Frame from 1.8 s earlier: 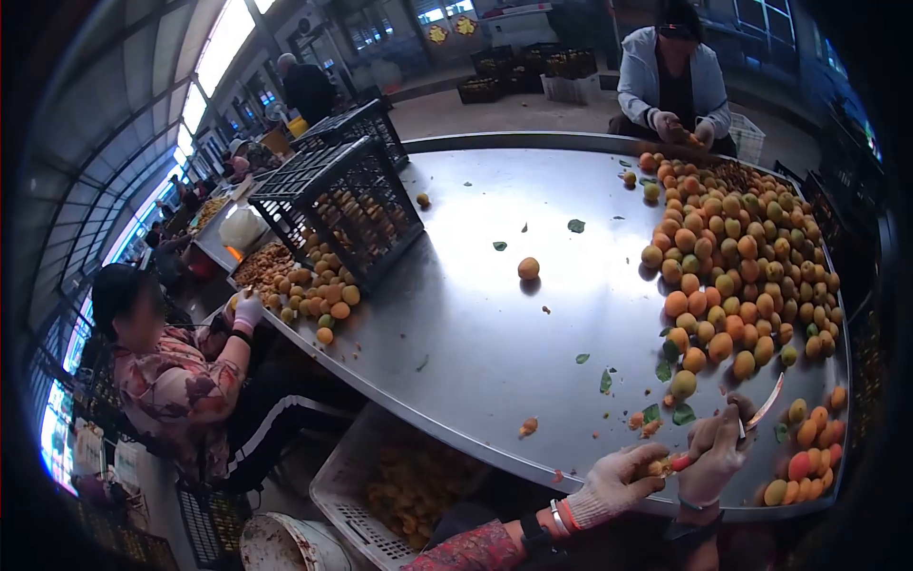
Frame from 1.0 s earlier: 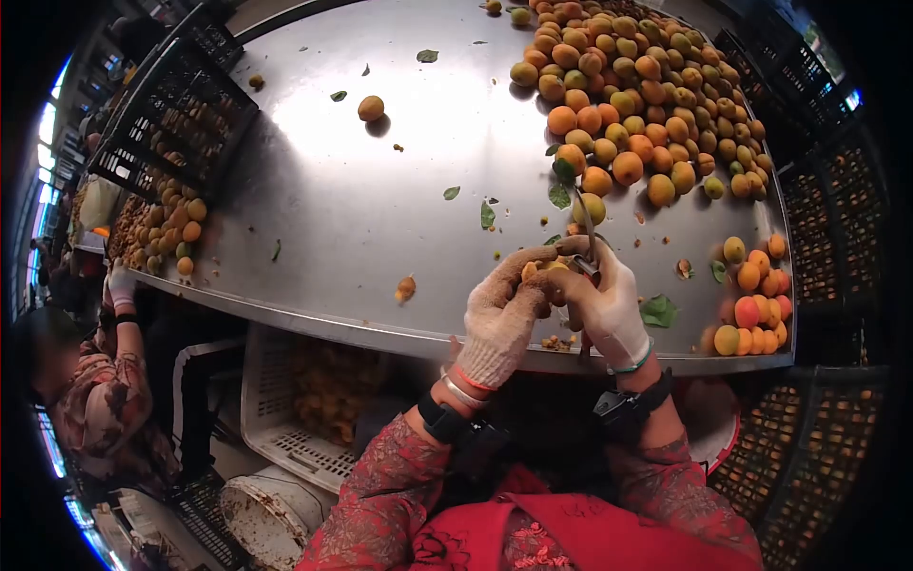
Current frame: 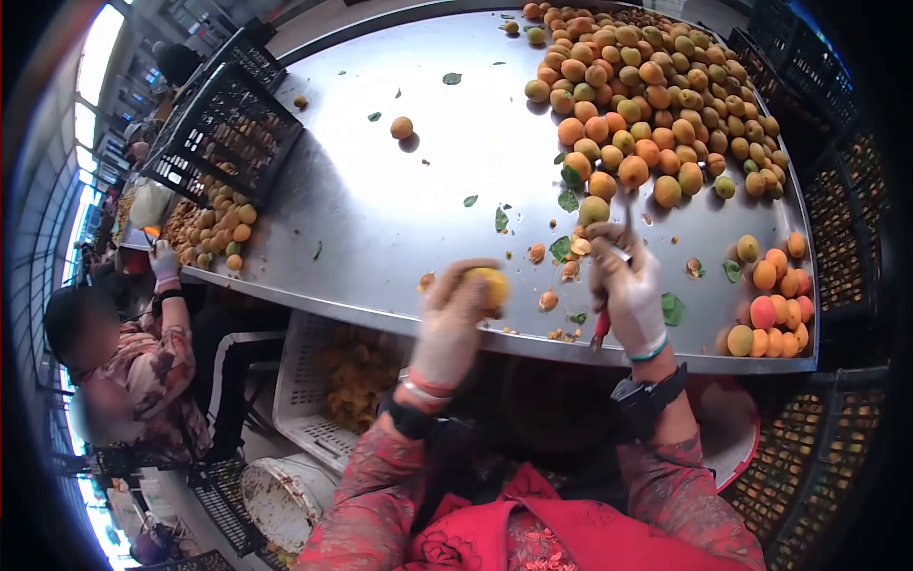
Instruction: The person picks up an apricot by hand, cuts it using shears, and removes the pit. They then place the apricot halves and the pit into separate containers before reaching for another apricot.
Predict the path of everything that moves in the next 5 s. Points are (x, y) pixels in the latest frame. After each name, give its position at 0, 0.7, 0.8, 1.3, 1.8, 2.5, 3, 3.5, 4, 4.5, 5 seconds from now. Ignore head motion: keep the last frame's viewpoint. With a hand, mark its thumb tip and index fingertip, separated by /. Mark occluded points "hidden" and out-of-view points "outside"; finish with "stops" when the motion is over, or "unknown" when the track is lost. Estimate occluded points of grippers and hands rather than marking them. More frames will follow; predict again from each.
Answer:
red-handled curved knife: (619, 254) (739, 266) (755, 268) (760, 266) (621, 252) (560, 258) (563, 267) (568, 266) (553, 273) (578, 266) (584, 266)
yellow-green apricot: (593, 213) (593, 213) (593, 213) (604, 215) (542, 229) (531, 259) (517, 246) (503, 234) (516, 235) (517, 239) (481, 223)
left hand: (476, 278)/(491, 268) (576, 252)/(582, 223) (595, 236)/(605, 203) (618, 232)/(610, 205) (544, 227)/(556, 208) (535, 268)/(542, 250) (529, 269)/(524, 247) (461, 223)/(504, 209) (520, 257)/(509, 211) (528, 262)/(503, 210) (439, 222)/(504, 215)
right hand: (600, 242)/(591, 236) (751, 233)/(727, 228) (774, 242)/(750, 231) (781, 245)/(753, 226) (610, 249)/(594, 246) (547, 268)/(553, 232) (550, 273)/(543, 248) (550, 274)/(554, 253) (539, 288)/(548, 256) (560, 277)/(566, 250) (563, 277)/(566, 255)

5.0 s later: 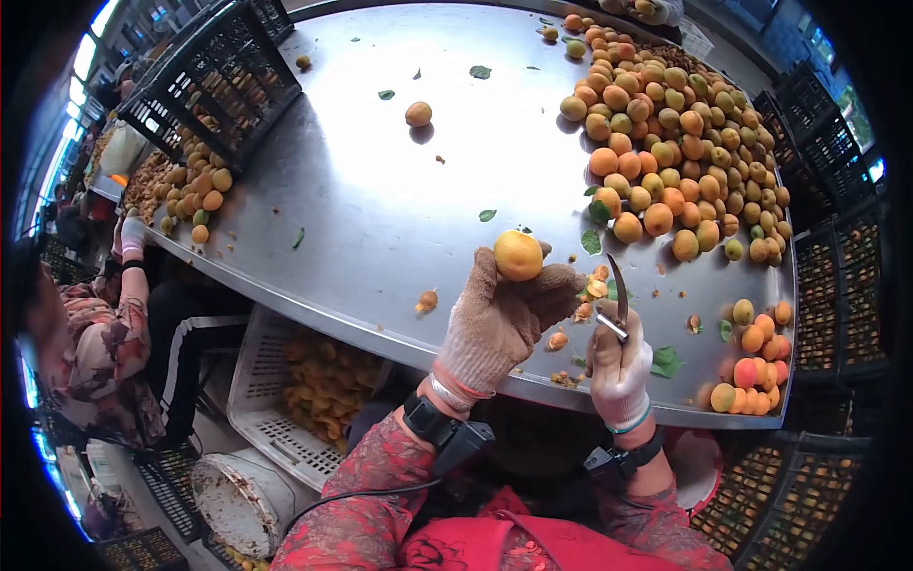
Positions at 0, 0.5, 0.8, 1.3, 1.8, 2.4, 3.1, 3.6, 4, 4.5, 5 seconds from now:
red-handled curved knife: (618, 323) (595, 326) (589, 331) (583, 328) (583, 324) (587, 324) (585, 323) (585, 321) stops
yellow-green apricot: (518, 256) (557, 284) (565, 292) (556, 290) (566, 291) (562, 280) (559, 285) (566, 284) (569, 287) stops
left hand: (475, 248)/(548, 253) (562, 304)/(551, 256) (576, 323)/(557, 260) (566, 321)/(552, 259) (562, 296)/(566, 267) (531, 261)/(580, 269) (538, 263)/(566, 266) (570, 280)/(574, 269) (547, 269)/(579, 268) (553, 275)/(587, 283) (566, 287)/(573, 273)
right hand: (595, 330)/(601, 307) (570, 340)/(588, 309) (568, 342)/(584, 315) (562, 341)/(576, 327) (561, 332)/(579, 314) (566, 334)/(586, 317) (568, 335)/(590, 319) (565, 332)/(580, 321) (565, 336)/(576, 319) (564, 334)/(579, 321) (564, 335)/(569, 317)

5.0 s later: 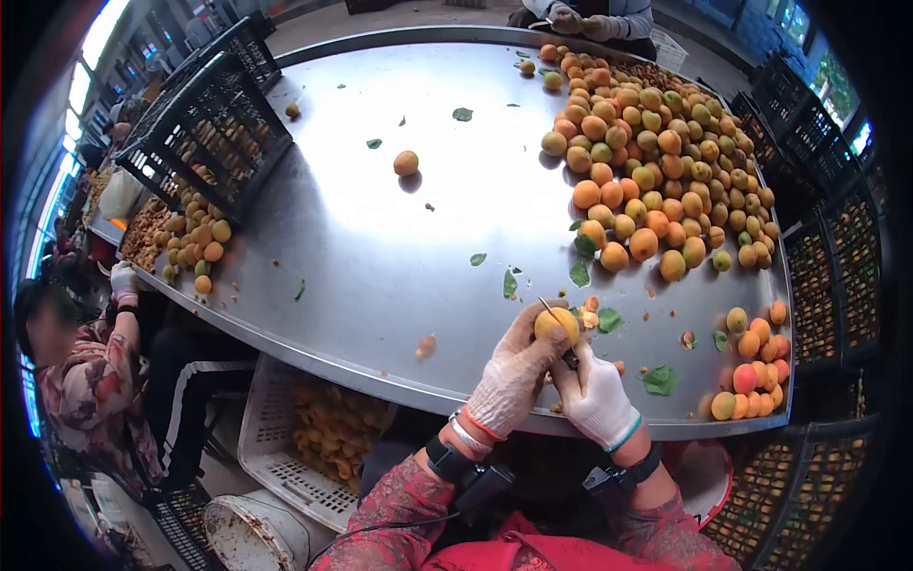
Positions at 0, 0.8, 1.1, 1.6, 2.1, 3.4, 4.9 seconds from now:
red-handled curved knife: (571, 351) (550, 369) (550, 364) (644, 331) (631, 351) (625, 365) (541, 431)
yellow-green apricot: (556, 328) (547, 343) (557, 340) (549, 333) hidden (601, 354) hidden
left hand: (554, 325)/(561, 310) (549, 330)/(559, 323) (561, 330)/(563, 318) (540, 324)/(551, 308) (597, 376)/(597, 361) (589, 363)/(601, 351) (565, 389)/(592, 380)
right hand: (557, 368)/(561, 351) (537, 383)/(529, 381) (537, 385)/(538, 369) (601, 341)/(601, 328) (602, 340)/(607, 349) (605, 348)/(615, 359) (543, 416)/(548, 405)

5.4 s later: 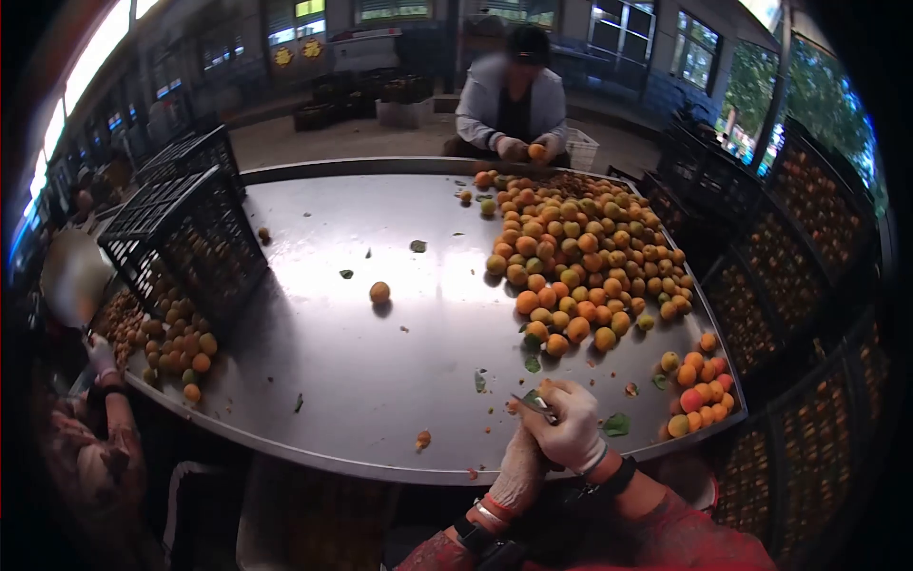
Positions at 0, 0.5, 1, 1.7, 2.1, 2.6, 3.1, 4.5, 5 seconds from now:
red-handled curved knife: (542, 410) (528, 440) (528, 452) (585, 388) (585, 389) (588, 398) (649, 371) (633, 384) (622, 385)
yellow-green apricot: hidden hidden hidden (536, 404) (537, 404) (546, 405) (551, 419) (558, 430) (550, 425)
left hand: (548, 425)/(559, 410) (524, 419)/(551, 424) (508, 429)/(528, 415) (506, 396)/(533, 382) (508, 394)/(537, 380) (543, 400)/(544, 386) (561, 415)/(550, 397) (579, 428)/(562, 406) (568, 422)/(559, 403)
right hand: (525, 408)/(541, 410) (516, 431)/(528, 434) (514, 445)/(513, 435) (556, 385)/(559, 383) (558, 395)/(563, 387) (560, 403)/(564, 394) (660, 349)/(643, 339) (617, 376)/(600, 367) (605, 404)/(596, 357)

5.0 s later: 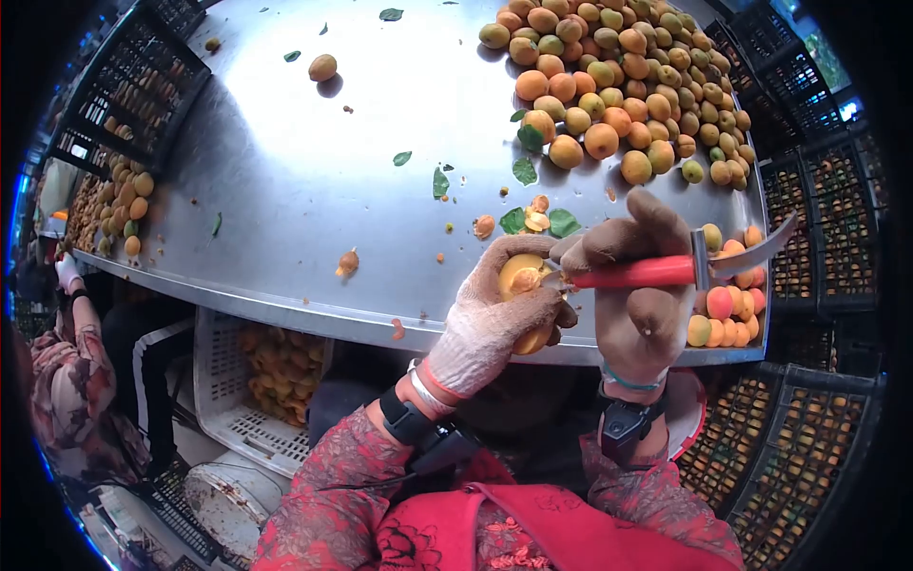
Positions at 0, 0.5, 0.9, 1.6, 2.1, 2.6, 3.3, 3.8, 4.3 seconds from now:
red-handled curved knife: (678, 268) (698, 285) (677, 273) (653, 246) (650, 243) (574, 267) (667, 245) (677, 249) (699, 251)
yellow-green apricot: (525, 285) (542, 305) (533, 304) (541, 310) (535, 307) (533, 322) (250, 378) hidden hidden
left hand: (557, 291)/(550, 250) (576, 320)/(568, 267) (561, 313)/(549, 269) (564, 318)/(556, 282) (550, 293)/(559, 269) (520, 253)/(558, 272) (246, 354)/(244, 339) (362, 267)/(344, 242) (502, 251)/(493, 213)
right hand: (635, 296)/(636, 188) (682, 257)/(641, 256) (659, 248)/(624, 254) (662, 217)/(627, 235) (676, 208)/(645, 213) (537, 279)/(543, 261) (633, 243)/(631, 240) (645, 256)/(646, 254) (671, 257)/(672, 254)

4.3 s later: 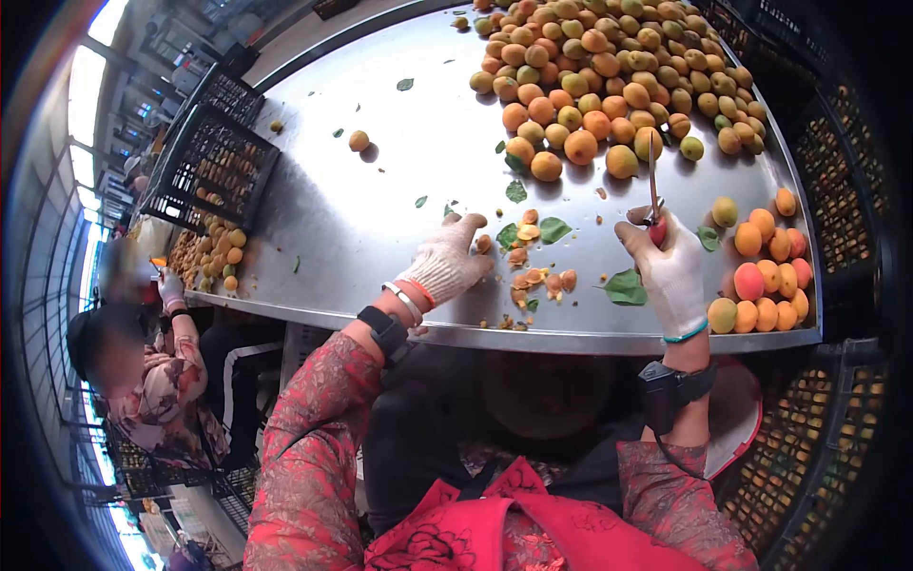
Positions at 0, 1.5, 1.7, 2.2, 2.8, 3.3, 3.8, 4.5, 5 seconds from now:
red-handled curved knife: (655, 217) (654, 220) (668, 216) (690, 224) (670, 220) (676, 223) (671, 225) (794, 248) (786, 241)
orange apricot: (519, 151) (519, 151) (519, 151) (519, 151) (523, 148) (526, 164) (521, 184) (602, 190) (602, 190)
green leaf: (516, 190) (515, 194) (545, 205) hidden hidden hidden hidden hidden hidden
pointed green leaf: (553, 230) (553, 230) (570, 230) (660, 270) hidden hidden hidden hidden hidden
small green leaf: (708, 238) (708, 238) (708, 238) (708, 238) (708, 238) (708, 238) (708, 238) (708, 238) (661, 253)
left hand: (487, 259)/(479, 230) (527, 201)/(522, 187) (558, 217)/(545, 202) (627, 256)/(620, 249) (520, 159)/(515, 140) (502, 164)/(507, 161) (496, 199)/(491, 197) (695, 229)/(699, 225) (652, 275)/(671, 246)
right hand: (619, 230)/(628, 228) (628, 230)/(646, 236) (639, 226)/(655, 233) (664, 227)/(676, 238) (653, 224)/(670, 222) (654, 229)/(670, 228) (652, 234)/(668, 228) (769, 225)/(768, 225) (759, 224)/(760, 226)

